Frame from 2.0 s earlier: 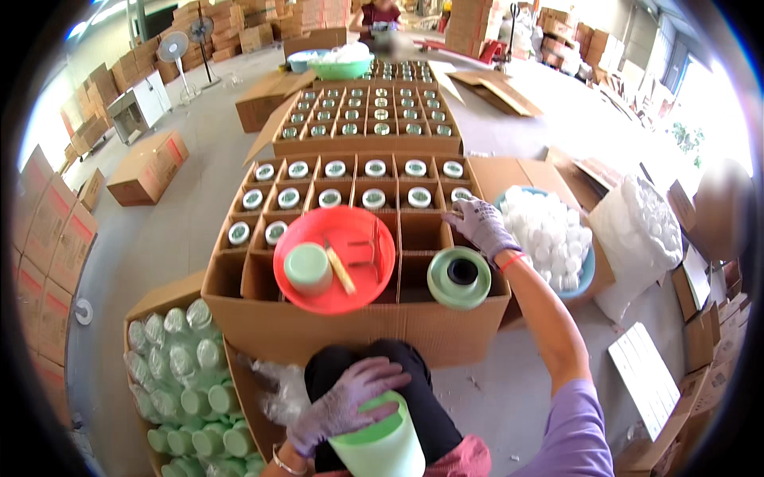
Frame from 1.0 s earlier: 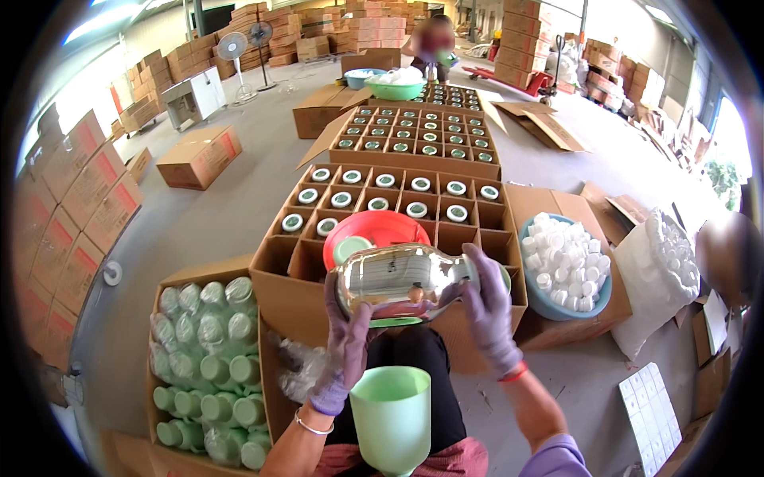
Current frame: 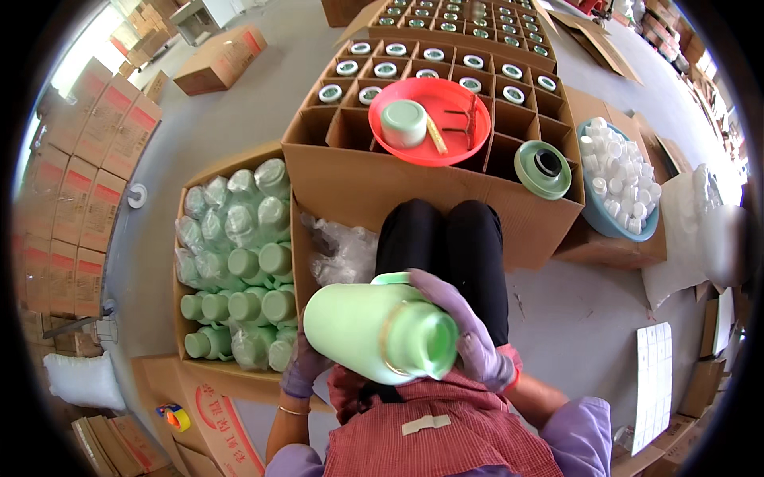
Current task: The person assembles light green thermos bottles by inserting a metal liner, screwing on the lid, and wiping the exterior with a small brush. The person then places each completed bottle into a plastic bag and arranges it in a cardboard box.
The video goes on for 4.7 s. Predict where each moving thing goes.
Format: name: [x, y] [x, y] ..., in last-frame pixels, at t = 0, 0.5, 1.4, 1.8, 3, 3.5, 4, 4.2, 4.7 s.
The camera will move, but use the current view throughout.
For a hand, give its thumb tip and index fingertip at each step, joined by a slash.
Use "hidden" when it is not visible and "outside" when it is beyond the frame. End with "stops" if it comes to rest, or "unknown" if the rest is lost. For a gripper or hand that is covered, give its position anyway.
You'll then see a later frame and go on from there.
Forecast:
light green thermos shell: [376, 332] [352, 298] [432, 314] [445, 318] [468, 337] [481, 336] [472, 294] [464, 265] [464, 243]
shiny silver thermos liner: [437, 341] [378, 290] [431, 291] [445, 289] hidden hidden hidden hidden hidden
round green base with black center: [543, 168] [543, 168] [537, 163] [480, 199] [517, 315] [536, 311] [536, 292] [521, 262] [522, 245]
left hand: [346, 342]/[330, 308] [348, 325]/[339, 301] [459, 259]/[442, 248] [476, 259]/[494, 191] [439, 313]/[449, 306] [440, 304]/[455, 303] [423, 246]/[435, 244] [417, 243]/[423, 228] [410, 240]/[413, 223]
right hand: [450, 357]/[425, 289] [368, 338]/[372, 235] [540, 181]/[532, 149] [458, 236]/[456, 183] [525, 337]/[539, 314] [537, 310]/[532, 273] [531, 268]/[518, 222] [521, 220]/[496, 199] [508, 215]/[483, 181]

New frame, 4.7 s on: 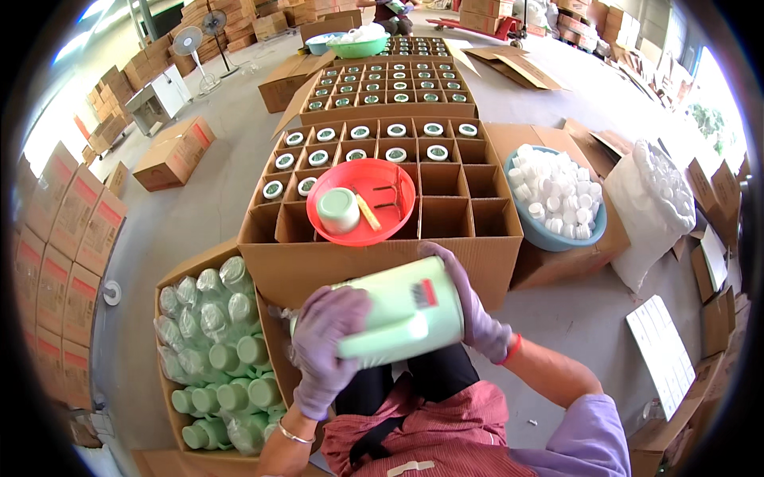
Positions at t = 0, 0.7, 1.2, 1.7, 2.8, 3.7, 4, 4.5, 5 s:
light green thermos shell: [392, 312] [332, 337] [334, 330] [330, 340] [338, 359] [319, 315] [298, 313] [280, 305] [316, 310]
round green base with black center: [455, 298] [358, 309] [358, 305] [363, 327] hidden hidden hidden hidden [244, 334]
light green cup lid: [338, 210] [338, 210] [338, 210] [338, 210] [338, 210] [338, 210] [338, 210] [320, 205] [391, 268]
red two-pronged wrench: [395, 196] [395, 198] [398, 214] [404, 346] [396, 196] stops
white thermos stopper: hidden hidden hidden hidden hidden [414, 310] [376, 292] [306, 269] hidden
left hand: [355, 317]/[356, 302] [294, 337]/[296, 322] [302, 329]/[300, 312] [315, 302]/[327, 310] [306, 371]/[309, 348] [325, 365]/[329, 347] [302, 360]/[306, 345] [278, 344]/[284, 329] [317, 362]/[310, 341]
right hand: [437, 276]/[414, 250] [392, 197]/[400, 191] [381, 222]/[382, 214] [396, 330]/[385, 321] [438, 191]/[432, 182] [407, 323]/[413, 287] [368, 298]/[377, 276] [323, 222]/[314, 177] [390, 262]/[371, 250]

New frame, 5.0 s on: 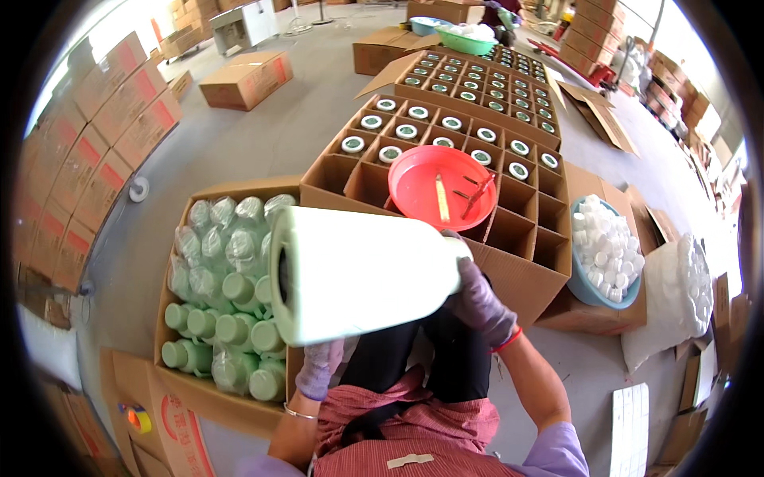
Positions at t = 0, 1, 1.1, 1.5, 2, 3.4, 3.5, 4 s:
light green thermos shell: [364, 277] [421, 384] [418, 384] [422, 385] [422, 385] [331, 397] [321, 397] [186, 357]
light green cup lid: [456, 262] [442, 324] [440, 324] [436, 325] [436, 325] [279, 368] [260, 371] [170, 348]
clear plastic bag: hidden [206, 288] [199, 283] [222, 193] [332, 170] [304, 398] [294, 398] [177, 354]
left hand: [344, 327]/[347, 304] [223, 297]/[209, 299] [209, 290]/[204, 292] [173, 170]/[187, 152] [364, 247]/[337, 211] [318, 407]/[318, 382] [306, 413]/[303, 387] [196, 382]/[187, 376]
right hand: [464, 257]/[443, 238] [441, 306]/[433, 299] [444, 306]/[432, 297] [345, 295]/[309, 230] [380, 194]/[381, 185] [420, 431]/[412, 418] [405, 426]/[392, 411] [381, 356]/[364, 350]

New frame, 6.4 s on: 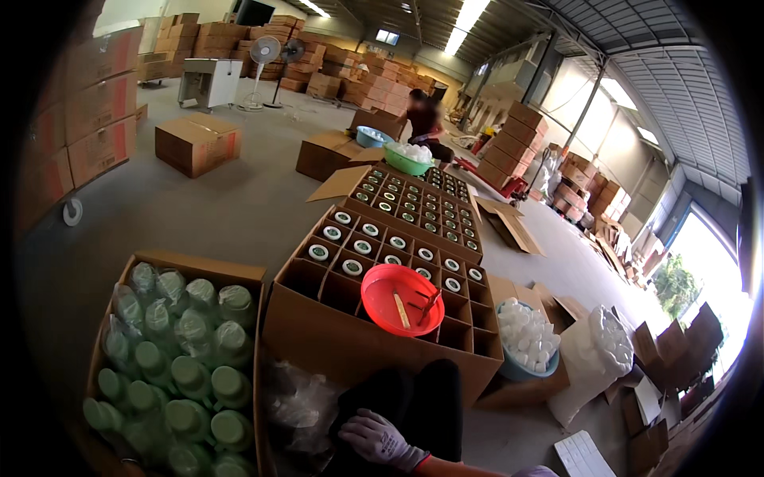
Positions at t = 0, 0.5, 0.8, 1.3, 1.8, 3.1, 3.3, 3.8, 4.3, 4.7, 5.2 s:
light green thermos shell: hidden [218, 363] [402, 448] [420, 465] [414, 455] [433, 389] [447, 390] [402, 345] [389, 339] [372, 327] [379, 326]
light green cup lid: hidden [173, 300] [414, 419] [408, 425] [397, 296] stops
small yellow-handled knife: [401, 310] [401, 310] [401, 310] [401, 310] hidden [450, 348] [577, 279] [457, 372] [432, 373] [414, 373] [425, 427]
left hand: [100, 414]/[98, 413] [156, 364]/[154, 341] [388, 416]/[400, 408] [362, 409]/[387, 401] [412, 438]/[402, 409] [426, 423]/[395, 355] [421, 426]/[420, 357] [403, 384]/[416, 340] [403, 386]/[421, 345] [393, 375]/[404, 351] [393, 384]/[388, 360]
right hand: [353, 441]/[342, 432] [345, 424]/[352, 375] [419, 452]/[412, 395] [424, 439]/[405, 412] [391, 301]/[410, 293] [454, 358]/[447, 340] [580, 280]/[572, 275] [474, 383]/[464, 372] [443, 374]/[443, 357] [425, 387]/[426, 381] [406, 402]/[401, 420]

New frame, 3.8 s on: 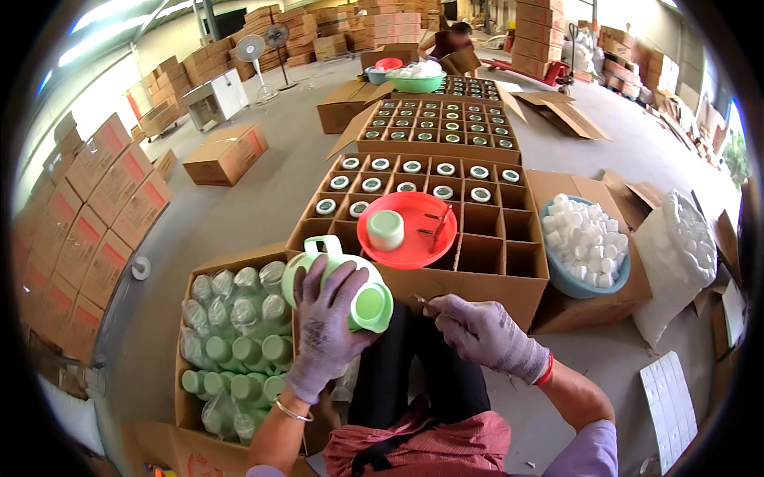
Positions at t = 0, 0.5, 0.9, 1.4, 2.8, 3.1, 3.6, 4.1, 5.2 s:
light green thermos shell: [337, 286] [335, 281] [319, 272] [325, 270] [309, 274] [372, 283] [415, 385] [411, 350] [423, 381]
round green base with black center: hidden hidden hidden hidden hidden [417, 239] [416, 353] [410, 336] [406, 283]
small yellow-handled knife: [430, 305] [411, 309] [399, 311] [411, 374] [444, 279] [432, 261] [412, 232] stops
left hand: [376, 325]/[363, 277] [384, 326]/[380, 280] [373, 316]/[367, 290] [369, 326]/[348, 302] [296, 303]/[257, 279] [310, 339]/[322, 314] [362, 347]/[378, 341] [388, 346]/[389, 318] [366, 291]/[413, 279]
right hand: [444, 320]/[433, 307] [423, 308]/[418, 288] [406, 325]/[407, 318] [374, 346]/[377, 365] [411, 235]/[418, 246] [419, 252]/[418, 235] [438, 363]/[433, 350] [426, 361]/[424, 324] [412, 310]/[414, 268]

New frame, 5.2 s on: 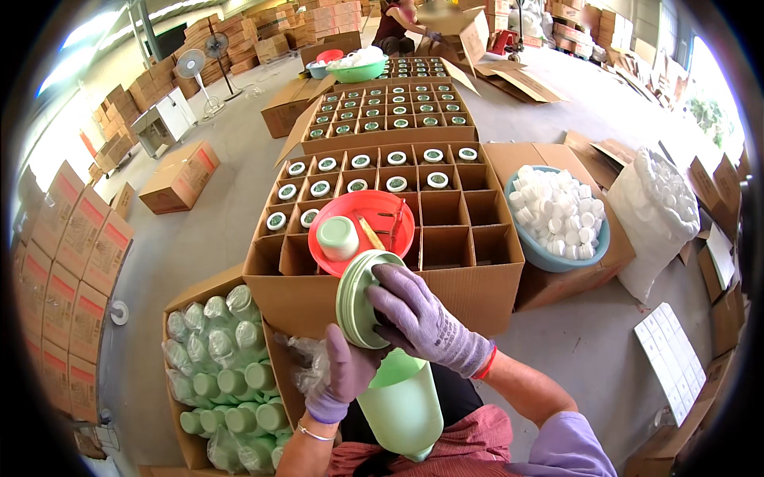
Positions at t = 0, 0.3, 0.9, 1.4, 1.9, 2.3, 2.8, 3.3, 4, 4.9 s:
light green thermos shell: [400, 405] [400, 405] [400, 405] [404, 401] [417, 371] [409, 361] [402, 397] [402, 397] [349, 421] [330, 384]
shiny silver thermos liner: [437, 180] [437, 180] [437, 180] [437, 180] [436, 179] [433, 181] [381, 217] [354, 302] hidden [365, 375]
round green base with black center: [368, 299] [403, 304] [403, 310] [478, 248] stops
left hand: [324, 318]/[375, 292] [389, 352]/[385, 289] [413, 367]/[412, 314] [408, 358]/[415, 330] [418, 351]/[425, 326] [407, 339]/[412, 316] [320, 256]/[363, 228] [298, 291]/[331, 275] [328, 438]/[318, 417] [333, 395]/[323, 374]
right hand: [379, 327]/[370, 286] [419, 293]/[382, 293] [409, 332]/[395, 295] [481, 223]/[497, 222] [431, 183]/[429, 171] [428, 174]/[430, 170] [433, 208]/[429, 163] [440, 318]/[413, 283] [409, 439]/[381, 378] [350, 410]/[352, 337]

